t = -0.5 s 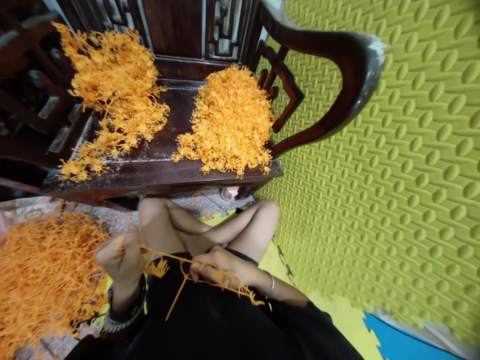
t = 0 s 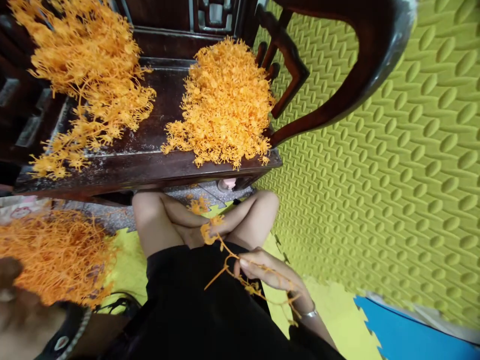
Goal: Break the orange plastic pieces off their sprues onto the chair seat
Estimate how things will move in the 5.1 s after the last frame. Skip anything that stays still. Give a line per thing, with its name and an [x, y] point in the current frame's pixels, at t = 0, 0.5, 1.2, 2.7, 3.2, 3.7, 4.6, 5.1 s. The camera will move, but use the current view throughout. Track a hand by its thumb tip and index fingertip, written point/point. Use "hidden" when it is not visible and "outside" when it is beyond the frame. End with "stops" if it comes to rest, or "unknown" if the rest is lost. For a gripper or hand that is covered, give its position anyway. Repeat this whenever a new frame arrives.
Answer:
branched orange plastic sprue: [231, 260] [247, 276] [239, 199] [168, 242] [152, 278] [153, 242] [166, 260] [140, 297]
right hand: [241, 263]/[239, 280] [262, 283]/[247, 288] [257, 212]/[238, 213] [167, 243]/[181, 250] [158, 291]/[179, 292] [169, 251]/[164, 218] [164, 226]/[186, 242] [151, 282]/[183, 273]

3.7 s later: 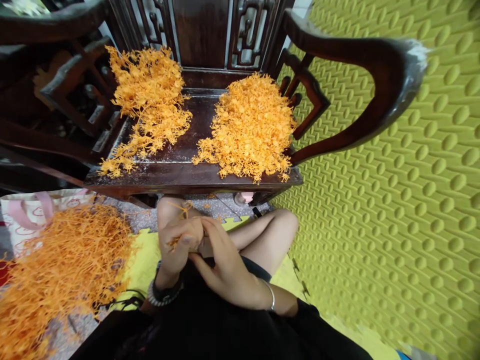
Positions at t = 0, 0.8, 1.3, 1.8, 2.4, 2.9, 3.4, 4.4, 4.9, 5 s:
branched orange plastic sprue: [186, 235] [194, 254] [180, 274] [249, 239] [265, 219] [236, 269] [311, 249] [189, 209] [176, 206] [173, 210]
left hand: [178, 228]/[183, 247] [170, 188]/[169, 219] [59, 218]/[122, 273] unknown
right hand: [196, 248]/[195, 217] [196, 223]/[210, 242] [186, 266]/[207, 269] [262, 222]/[255, 241] [267, 216]/[263, 230] [237, 267]/[244, 278] [294, 225]/[298, 239] [227, 182]/[222, 187] [201, 204]/[198, 189] [199, 205]/[195, 190]

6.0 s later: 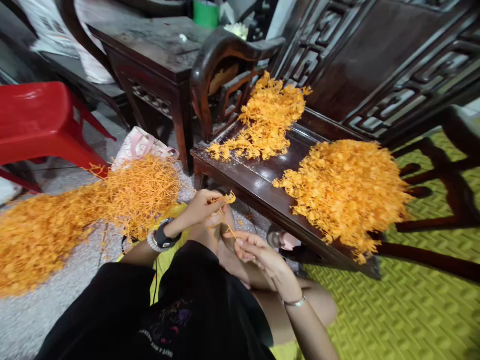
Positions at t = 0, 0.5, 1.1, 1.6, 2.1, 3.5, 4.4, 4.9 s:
branched orange plastic sprue: [223, 219] [95, 172] hidden hidden hidden hidden hidden hidden
small orange plastic sprig: hidden hidden hidden [205, 190] [223, 211] [238, 222] [234, 215] [233, 209]
heap of loose orange plastic pieces: [348, 190] [348, 190] [348, 190] [348, 190] [348, 190] [370, 192] [370, 179] [365, 173]
left hand: [227, 197]/[222, 212] [85, 159]/[110, 176] [131, 159]/[119, 143] [213, 191]/[213, 193] [237, 215]/[223, 219] [246, 222]/[239, 225] [240, 213]/[238, 204] [240, 209]/[239, 202]
right hand: [237, 240]/[228, 235] [231, 261]/[218, 257] [258, 252]/[256, 254] [342, 245]/[334, 233] [398, 188]/[395, 178] [305, 207]/[306, 189] [322, 164]/[318, 155] [309, 147]/[318, 142]

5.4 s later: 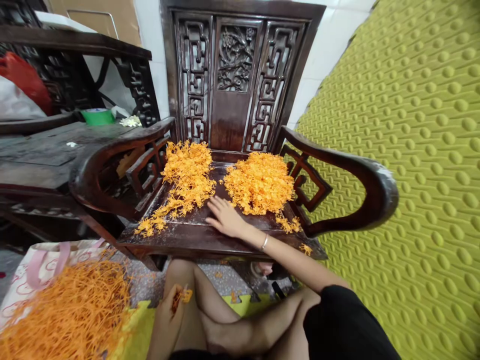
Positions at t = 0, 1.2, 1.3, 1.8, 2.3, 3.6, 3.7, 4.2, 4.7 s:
small orange plastic sprig: [182, 297] [203, 310] [203, 312] [208, 293] [203, 312] [247, 317] [246, 315] outside [250, 315]
left hand: [185, 289]/[189, 297] [206, 306]/[206, 306] [207, 309]/[207, 310] [211, 293]/[210, 294] [204, 308]/[205, 308] [250, 323]/[249, 339] [252, 320]/[252, 336] [252, 344]/outside [247, 305]/[252, 314]
right hand: [209, 214]/[208, 202] [265, 229]/[257, 219] [276, 238]/[270, 223] [265, 229]/[281, 221] [270, 221]/[290, 215] [257, 298]/[257, 322] [259, 294]/[258, 318] outside [280, 228]/[281, 222]

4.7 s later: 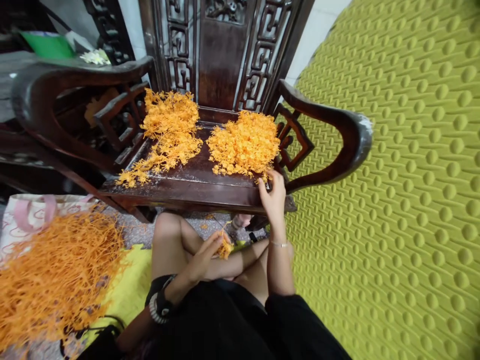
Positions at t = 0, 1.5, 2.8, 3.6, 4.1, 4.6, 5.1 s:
small orange plastic sprig: [223, 244] [204, 235] [202, 226] [176, 223] [191, 231] [176, 234] hidden
left hand: [222, 237]/[226, 244] [204, 224]/[208, 222] [195, 226]/[197, 225] [155, 218]/[161, 217] [183, 226]/[186, 224] [158, 222]/[164, 220] [64, 248]/[58, 247]
right hand: [260, 180]/[263, 176] [217, 232]/[215, 252] [224, 216]/[210, 227] [221, 225]/[216, 222] [188, 245]/[185, 239] [182, 253]/[174, 247] [222, 243]/[220, 244]

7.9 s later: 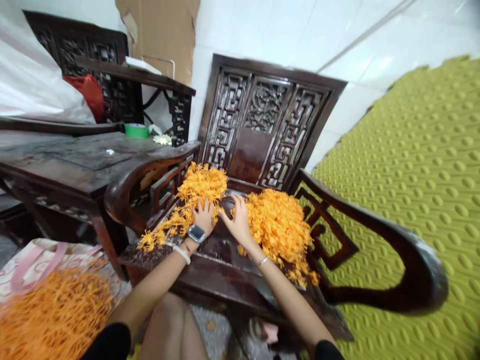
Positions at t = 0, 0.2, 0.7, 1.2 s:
bunch of orange sprues with pieces attached: [197, 200] [196, 196] [199, 196] [201, 185]
left hand: [215, 219]/[213, 201] [217, 217]/[214, 200] [230, 214]/[234, 202] [232, 219]/[239, 209]
right hand: [222, 208]/[231, 193] [204, 193]/[220, 175] [208, 195]/[212, 186] [213, 177]/[216, 174]

